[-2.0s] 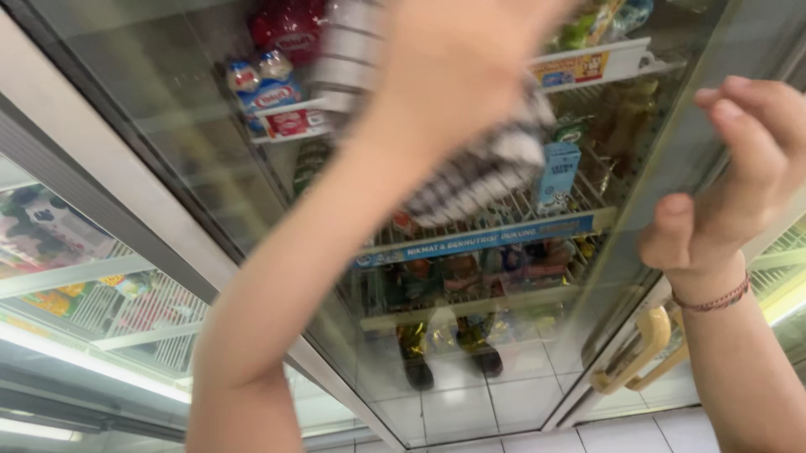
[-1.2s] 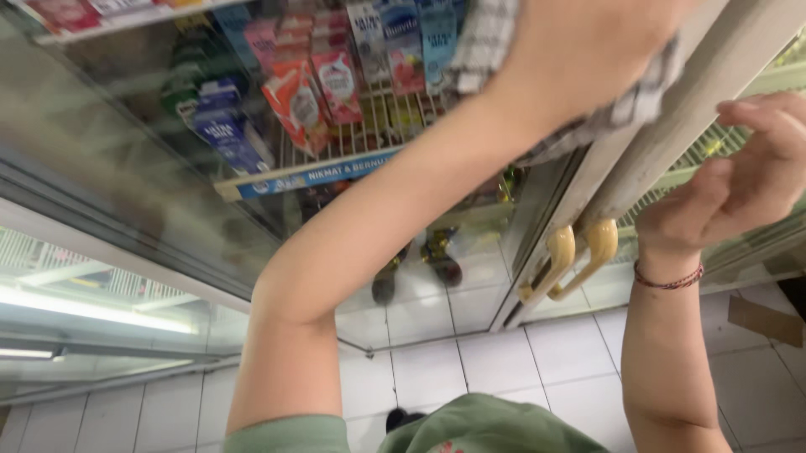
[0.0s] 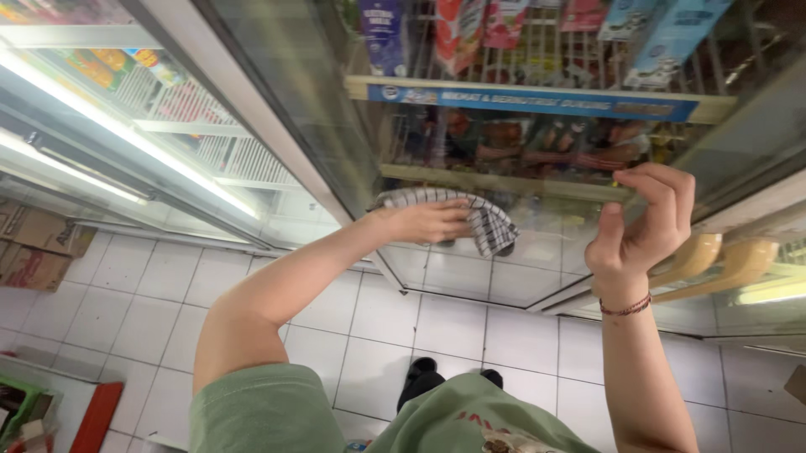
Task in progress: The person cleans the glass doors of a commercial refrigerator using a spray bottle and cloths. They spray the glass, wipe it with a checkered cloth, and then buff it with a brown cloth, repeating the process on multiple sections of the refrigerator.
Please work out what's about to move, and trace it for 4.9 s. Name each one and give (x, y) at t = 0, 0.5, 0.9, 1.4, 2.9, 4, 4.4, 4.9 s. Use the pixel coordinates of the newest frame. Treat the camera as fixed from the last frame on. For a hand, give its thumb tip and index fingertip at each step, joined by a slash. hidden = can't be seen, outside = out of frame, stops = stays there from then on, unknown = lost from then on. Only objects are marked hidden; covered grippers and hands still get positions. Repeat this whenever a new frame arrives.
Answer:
checkered cloth: (456, 214) (403, 188) (356, 165) (377, 201) (566, 186) (465, 245) (391, 241) (445, 259)
right hand: (611, 195)/(620, 175) (488, 186)/(500, 172) (435, 190)/(444, 182) (427, 213)/(432, 203) (576, 287)/(573, 278) (471, 282)/(494, 290) (461, 280)/(476, 282) (467, 277)/(487, 271)

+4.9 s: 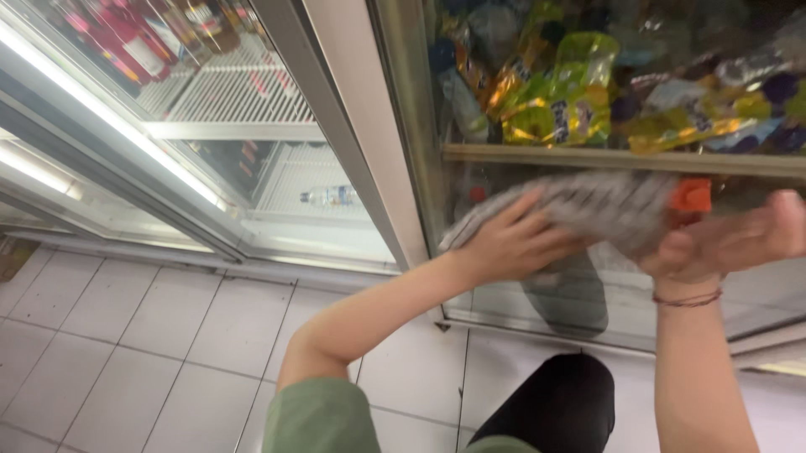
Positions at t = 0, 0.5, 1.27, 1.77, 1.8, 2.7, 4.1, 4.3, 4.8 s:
checkered cloth: (573, 211) (407, 208) (481, 316) (613, 217) (677, 218) (784, 237) (588, 343) (575, 335) (548, 313)
left hand: (556, 247)/(585, 234) (441, 209)/(452, 194) (475, 331)/(492, 325) (664, 237)/(692, 223) (667, 259)/(695, 247) outside (589, 356)/(606, 351) (566, 351)/(583, 346) (529, 327)/(537, 327)
right hand: (672, 235)/(763, 198) (539, 294)/(554, 270) (580, 336)/(590, 320) (679, 347)/(686, 336) (691, 351)/(697, 341) (772, 405)/(779, 394) (706, 411)/(702, 403) (668, 398)/(664, 392) (581, 356)/(578, 350)

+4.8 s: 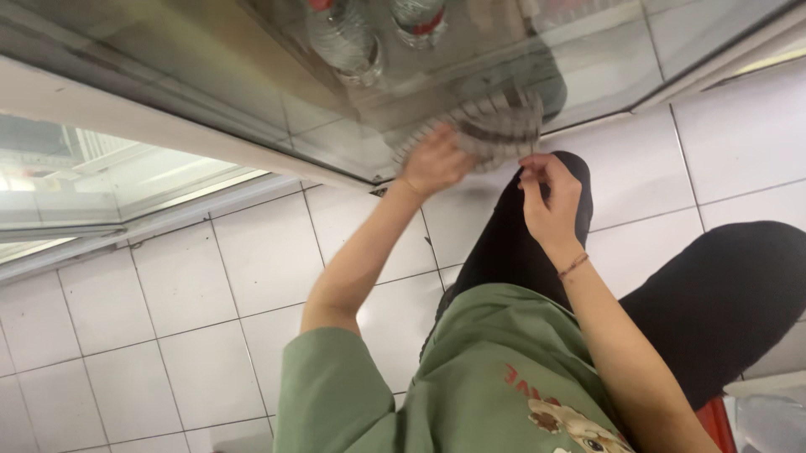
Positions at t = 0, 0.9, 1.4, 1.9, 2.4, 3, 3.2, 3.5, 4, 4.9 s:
checkered cloth: (481, 130) (405, 154) (476, 167) outside hidden hidden hidden hidden hidden hidden
left hand: (464, 157)/(473, 153) (396, 177)/(404, 174) (483, 192)/(505, 167) outside unknown
right hand: (529, 171)/(524, 164) (494, 173)/(489, 167) (557, 170)/(553, 162) outside/(799, 202) outside unknown

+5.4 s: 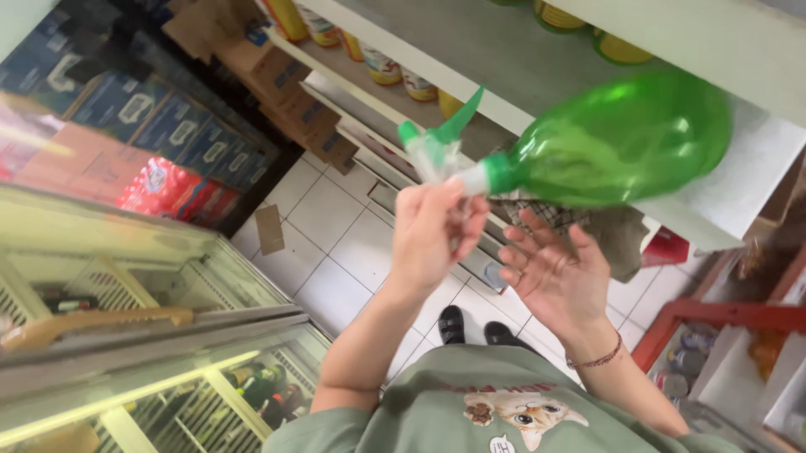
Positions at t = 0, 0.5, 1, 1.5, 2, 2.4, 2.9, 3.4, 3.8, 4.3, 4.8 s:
green spray bottle: (592, 148) (432, 348) outside outside outside outside hidden outside outside outside (228, 421)
left hand: (449, 183)/(476, 211) (375, 409)/(384, 406) outside outside outside outside unknown
right hand: (570, 225)/(523, 220) (491, 319)/(435, 286) (365, 426)/outside outside outside outside outside outside outside (207, 433)/outside (288, 389)/(252, 419)

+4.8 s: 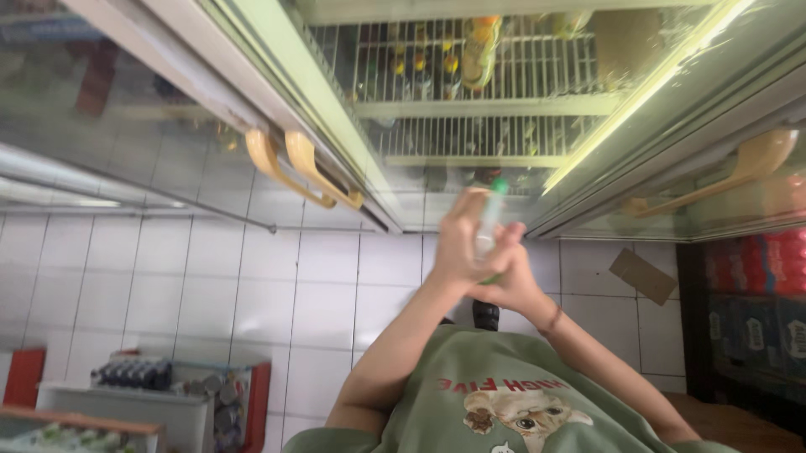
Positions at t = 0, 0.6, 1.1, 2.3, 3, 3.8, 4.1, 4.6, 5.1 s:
green spray bottle: (489, 239) (452, 282) (379, 277) outside outside outside stops
brown cloth: outside outside outside outside outside outside outside outside (195, 451)
left hand: (519, 228)/(500, 200) (468, 256)/(451, 244) (397, 269)/(369, 246) outside outside outside outside outside outside
right hand: (462, 287)/(473, 243) (442, 323)/(436, 280) (394, 327)/(373, 274) outside outside outside outside outside (225, 385)/(180, 415)

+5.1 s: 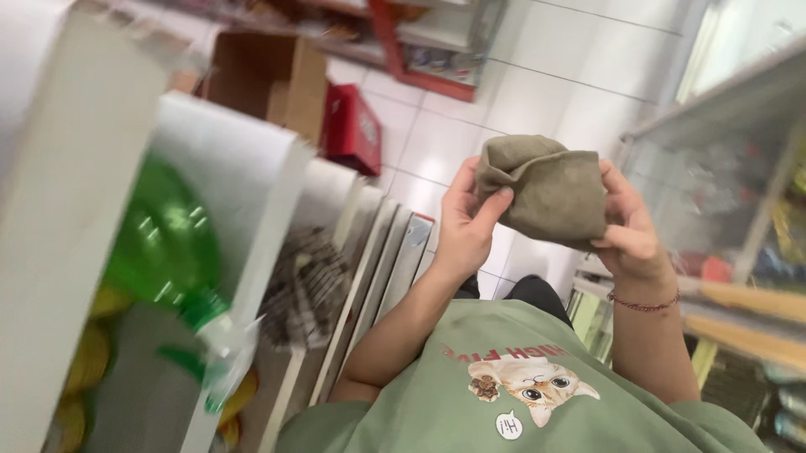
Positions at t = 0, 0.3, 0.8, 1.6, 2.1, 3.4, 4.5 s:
brown cloth: (542, 189) (704, 244) outside hidden hidden hidden hidden
left hand: (507, 194)/(506, 160) (683, 258)/(688, 186) outside unknown
right hand: (605, 236)/(581, 170) (739, 267)/(763, 251) outside outside unknown

